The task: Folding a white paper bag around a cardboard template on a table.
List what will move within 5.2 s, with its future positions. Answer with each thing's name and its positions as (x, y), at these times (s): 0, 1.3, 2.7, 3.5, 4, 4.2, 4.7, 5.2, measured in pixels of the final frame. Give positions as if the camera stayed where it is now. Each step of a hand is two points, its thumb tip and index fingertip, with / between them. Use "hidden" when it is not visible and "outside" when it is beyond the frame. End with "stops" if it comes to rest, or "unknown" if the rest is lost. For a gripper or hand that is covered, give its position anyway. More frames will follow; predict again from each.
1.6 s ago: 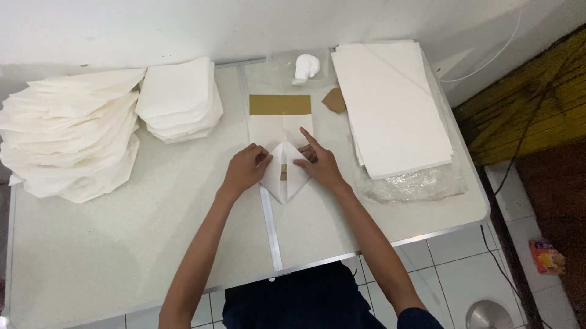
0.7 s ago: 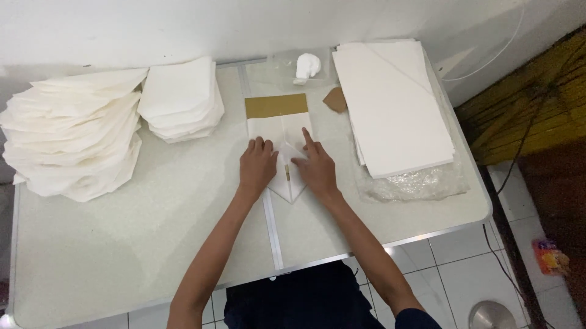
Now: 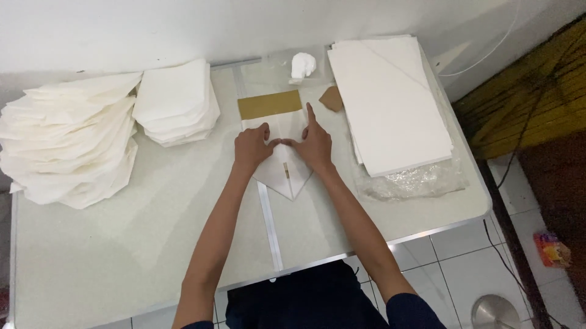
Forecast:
left hand: (279, 141)/(266, 141) (276, 170)/(270, 136) (294, 148)/(266, 116) (273, 136)/(262, 127) (273, 158)/(269, 143) (271, 159)/(271, 143) (271, 157)/(273, 148) (273, 157)/(274, 155)
right hand: (279, 141)/(309, 105) (300, 156)/(309, 118) (295, 202)/(305, 146) (280, 194)/(297, 143) (294, 155)/(295, 125) (292, 158)/(295, 126) (293, 156)/(291, 124) (295, 158)/(294, 132)

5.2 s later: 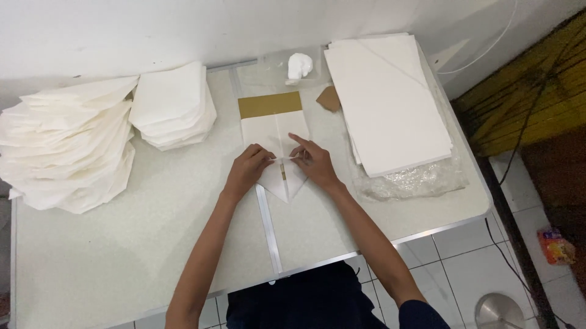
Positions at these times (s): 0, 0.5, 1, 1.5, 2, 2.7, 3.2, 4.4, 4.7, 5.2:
left hand: (271, 160)/(272, 158) (272, 168)/(276, 168) (286, 172)/(278, 170) (287, 170)/(287, 159) (281, 173)/(281, 156) (297, 199)/(295, 198) (301, 202)/(293, 198) (297, 188)/(289, 176) (289, 193)/(283, 186) (285, 195)/(286, 194)
right hand: (292, 160)/(290, 135) (295, 172)/(292, 148) (293, 171)/(292, 157) (295, 168)/(289, 150) (289, 164)/(300, 130) (285, 169)/(290, 139) (287, 168)/(289, 145) (293, 191)/(288, 161) (291, 188)/(288, 174) (290, 192)/(289, 178)

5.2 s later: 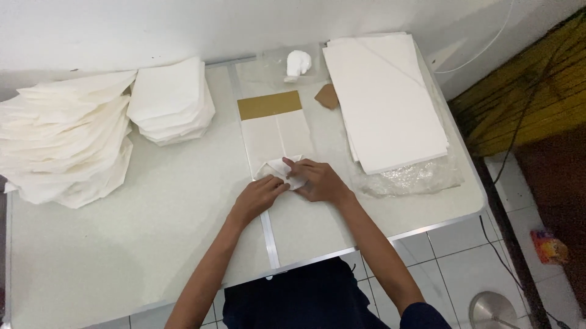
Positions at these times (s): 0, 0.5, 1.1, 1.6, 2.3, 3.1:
left hand: (283, 191)/(284, 189) (283, 185)/(280, 173) (284, 179)/(277, 166) (283, 172)/(278, 166) (277, 172)/(282, 171) (278, 178)/(246, 161)
right hand: (288, 188)/(287, 173) (289, 185)/(285, 156) (292, 177)/(289, 148) (289, 171)/(287, 142) (289, 169)/(280, 141) (291, 169)/(318, 137)

